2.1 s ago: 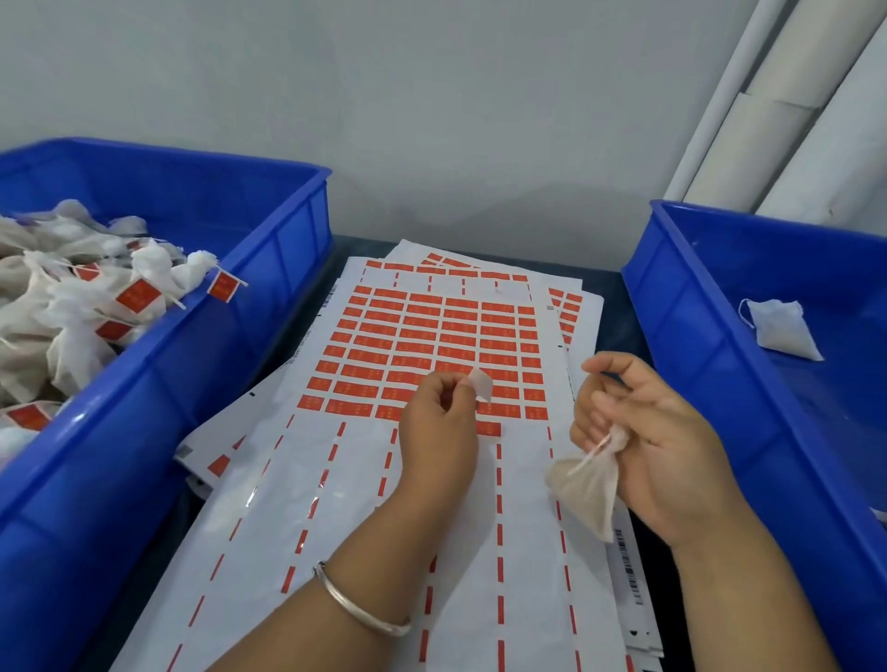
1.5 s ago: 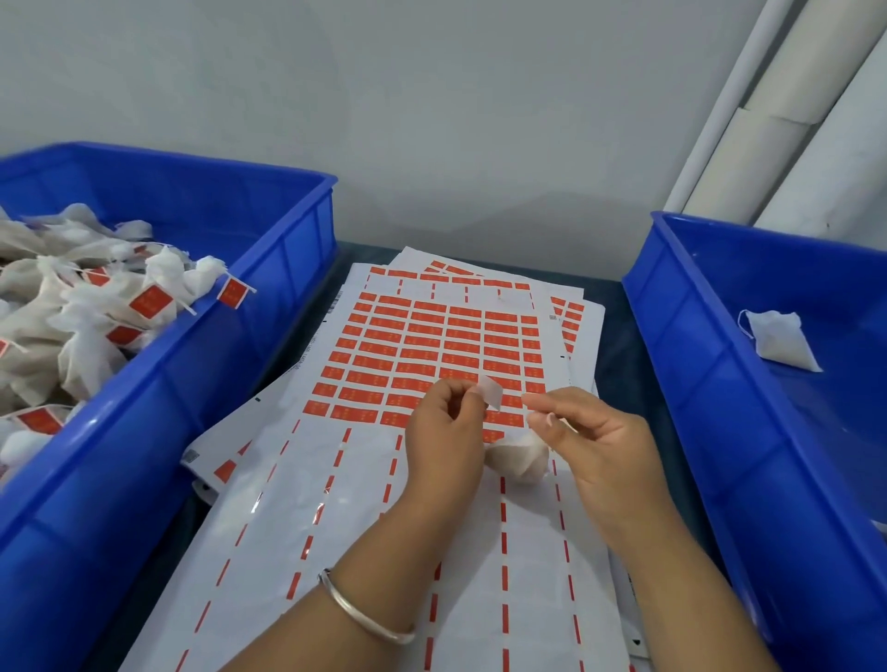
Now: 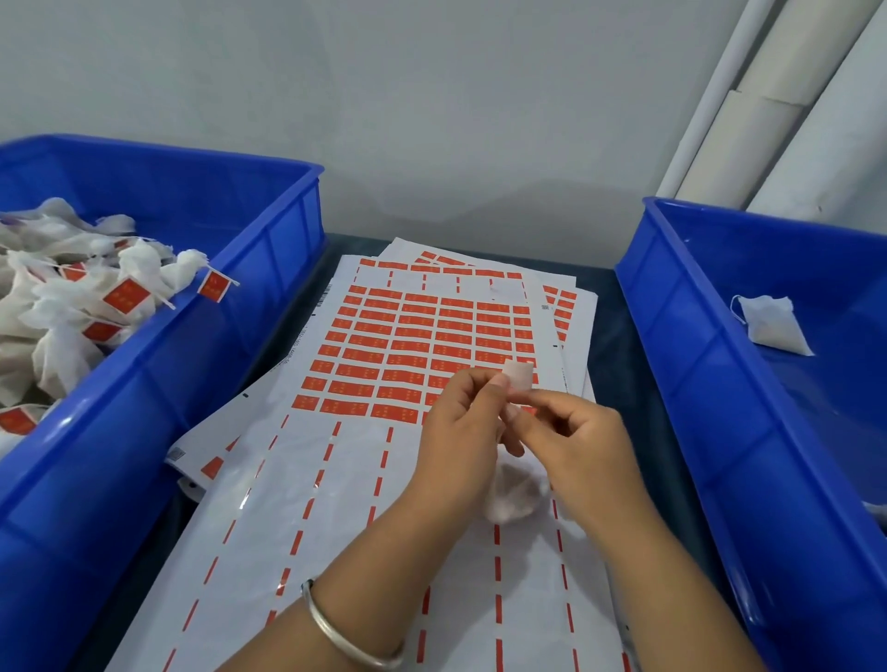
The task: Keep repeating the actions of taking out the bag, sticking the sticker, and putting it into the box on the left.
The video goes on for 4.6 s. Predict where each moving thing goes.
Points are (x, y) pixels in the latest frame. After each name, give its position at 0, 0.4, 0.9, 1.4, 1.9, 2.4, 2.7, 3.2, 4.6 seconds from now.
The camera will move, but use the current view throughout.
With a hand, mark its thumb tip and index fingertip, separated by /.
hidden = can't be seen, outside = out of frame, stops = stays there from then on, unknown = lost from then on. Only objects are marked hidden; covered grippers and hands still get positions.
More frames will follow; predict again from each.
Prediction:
white drawstring tea bag: (511, 493) (505, 509) (486, 492) (513, 471) (509, 485) (505, 485) (505, 476) (503, 475) (463, 385)
red label sticker: (517, 377) (504, 371) (432, 343) (524, 379) (539, 402) (556, 413) (570, 419) (550, 401) (476, 333)
left hand: (497, 368)/(520, 379) (476, 362)/(494, 369) (403, 341)/(421, 346) (496, 373)/(528, 393) (512, 387)/(536, 401) (538, 391)/(547, 398) (578, 416)/(583, 416) (558, 404)/(563, 401) (472, 305)/(472, 308)
right hand: (504, 404)/(505, 391) (503, 444)/(504, 453) (445, 496)/(452, 491) (538, 397)/(522, 397) (551, 385)/(547, 388) (560, 384)/(561, 383) (573, 384)/(562, 380) (560, 387)/(552, 374) (539, 412)/(528, 402)

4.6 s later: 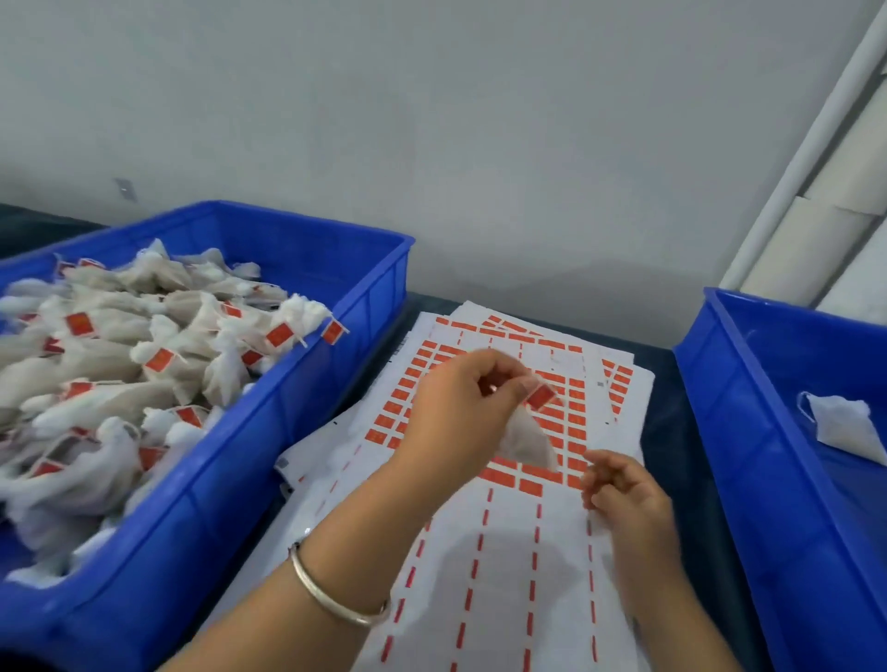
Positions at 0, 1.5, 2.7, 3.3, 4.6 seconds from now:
white drawstring tea bag: hidden hidden outside (578, 417) (534, 472)
left hand: (539, 373)/(540, 376) (561, 611)/(540, 532) (557, 569)/(534, 506) (580, 458)/(564, 440) (476, 405)/(494, 410)
right hand: (588, 477)/(578, 465) outside outside (593, 391)/(591, 392) (500, 472)/(508, 451)

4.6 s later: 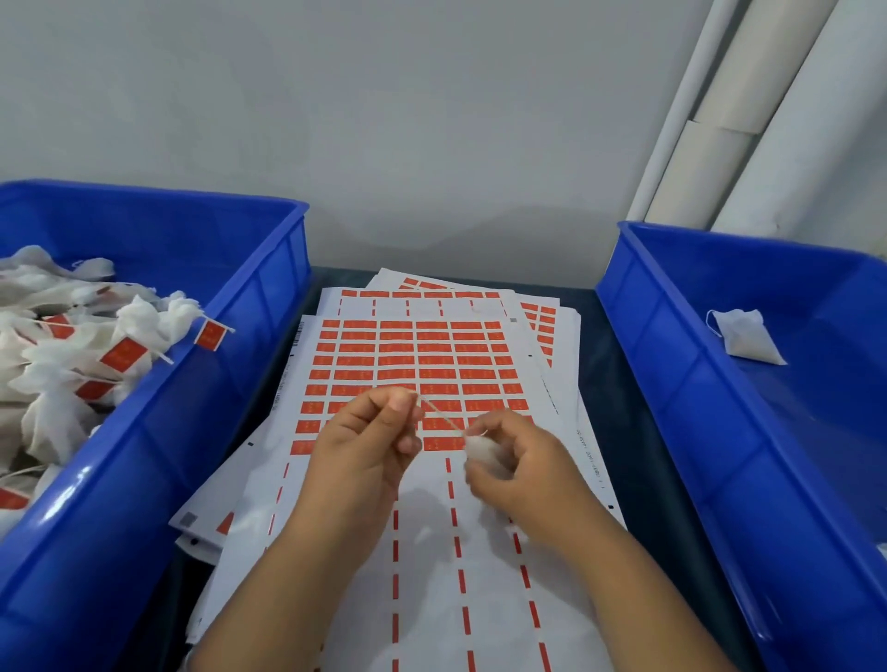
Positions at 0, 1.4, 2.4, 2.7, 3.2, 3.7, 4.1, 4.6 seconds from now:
white drawstring tea bag: (485, 454) (471, 487) (473, 472) (476, 460) (481, 475) (489, 470) (492, 464) (473, 508)
left hand: (407, 394)/(430, 395) (450, 429)/(459, 436) (447, 428)/(455, 433) (448, 438)/(459, 449) (458, 429)/(453, 426) (474, 442)/(479, 427) (465, 451)/(463, 464) (400, 407)/(402, 398)
right hand: (447, 458)/(453, 435) (438, 471)/(436, 481) (454, 448)/(457, 438) (461, 433)/(460, 435) (465, 426)/(450, 435) (469, 425)/(448, 420) (471, 423)/(453, 423) (432, 496)/(419, 455)

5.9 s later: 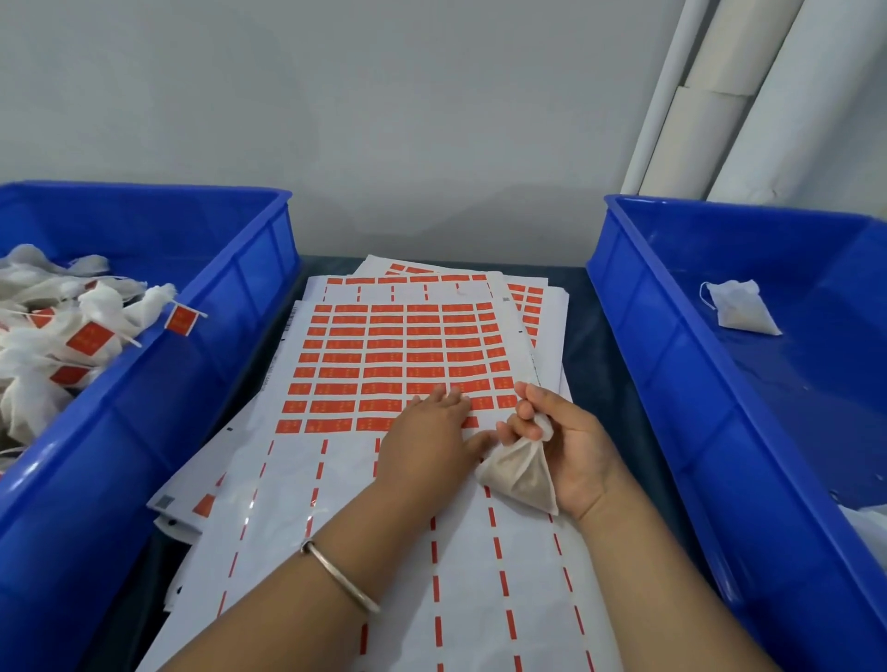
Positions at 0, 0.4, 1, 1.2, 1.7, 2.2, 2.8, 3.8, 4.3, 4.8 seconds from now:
white drawstring tea bag: (521, 471) (517, 478) (513, 477) (514, 478) (514, 476) (501, 467) (476, 448) (477, 478) stops
red label sticker: hidden hidden hidden hidden hidden hidden (471, 365) (500, 393) (511, 394) (514, 402)
left hand: (498, 424)/(467, 383) (481, 417)/(476, 413) (477, 409)/(475, 413) (484, 422)/(479, 409) (481, 410)/(480, 412) (466, 404)/(468, 403) (451, 351)/(473, 356) (473, 371)/(495, 372) (481, 386)/(504, 382) (501, 385)/(514, 388)
right hand: (521, 384)/(497, 382) (519, 389)/(494, 390) (516, 388)/(493, 391) (513, 389)/(492, 393) (511, 388)/(494, 394) (497, 389)/(490, 379) (468, 386)/(472, 375) (507, 373)/(505, 366) (517, 368)/(514, 376) (515, 368)/(511, 370)

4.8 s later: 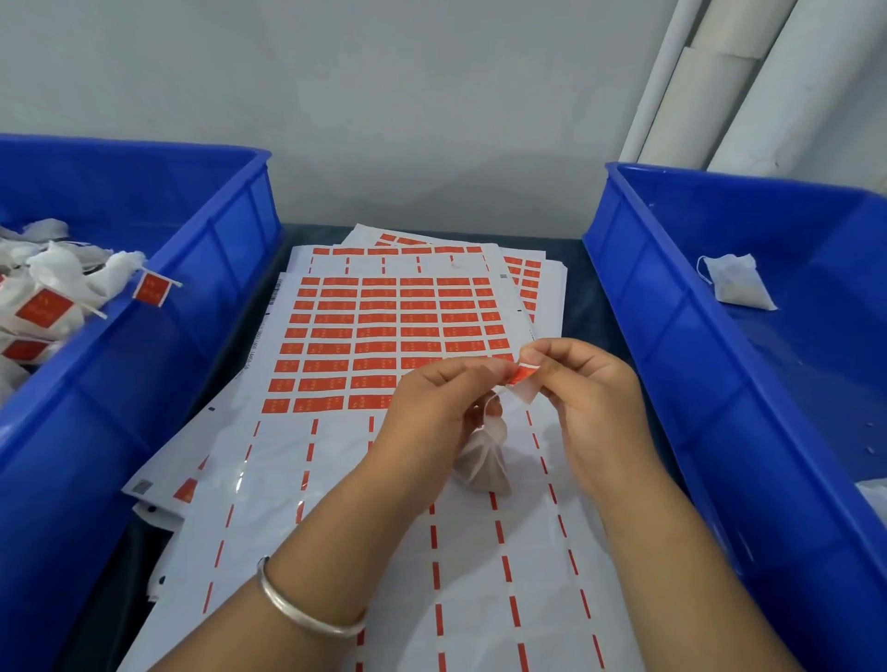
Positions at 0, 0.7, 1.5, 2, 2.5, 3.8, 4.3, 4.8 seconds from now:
white drawstring tea bag: (482, 457) (478, 444) (256, 315) (67, 365) (10, 391) stops
red label sticker: (521, 378) (506, 365) (174, 210) (39, 292) outside stops
pile of white tea bags: hidden hidden hidden hidden outside hidden (809, 429) (794, 395)
left hand: (506, 361)/(519, 364) (492, 354)/(500, 350) (86, 183)/(83, 202) outside (398, 424)/(394, 407) outside/(759, 494) outside/(774, 490) outside/(769, 497)
right hand: (520, 343)/(518, 345) (491, 363)/(514, 330) (426, 419)/(428, 401) (408, 458)/(397, 451) (461, 474)/(434, 458) unknown

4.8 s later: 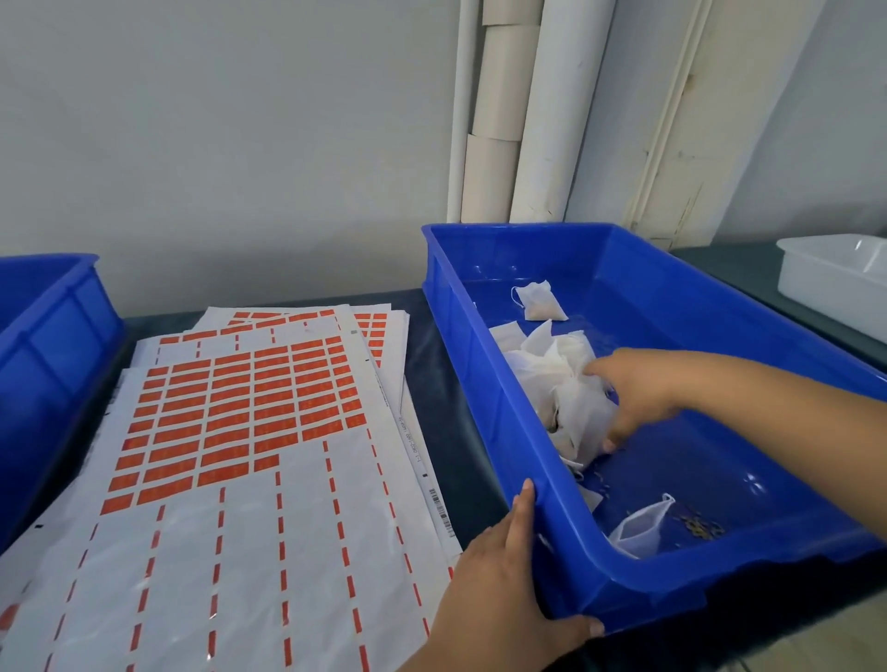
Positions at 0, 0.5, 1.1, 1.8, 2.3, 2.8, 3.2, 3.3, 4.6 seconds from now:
white drawstring tea bag: hidden (576, 438) (341, 381) (260, 421) (276, 428) (231, 506) (294, 439) (308, 432) (261, 462)
left hand: (616, 625)/(533, 464) (585, 600)/(526, 465) (301, 392)/(266, 353) (199, 424)/(227, 400) (217, 445)/(231, 427) (109, 410)/(117, 412) (208, 438)/(204, 442) (249, 453)/(248, 453) (241, 452)/(252, 456)
right hand: (600, 453)/(580, 388) (584, 400)/(594, 416) (332, 320)/(344, 346) (294, 366)/(285, 369) (224, 440)/(224, 415) (193, 513)/(195, 513) (266, 408)/(255, 407) (284, 397)/(275, 399) (225, 458)/(223, 447)

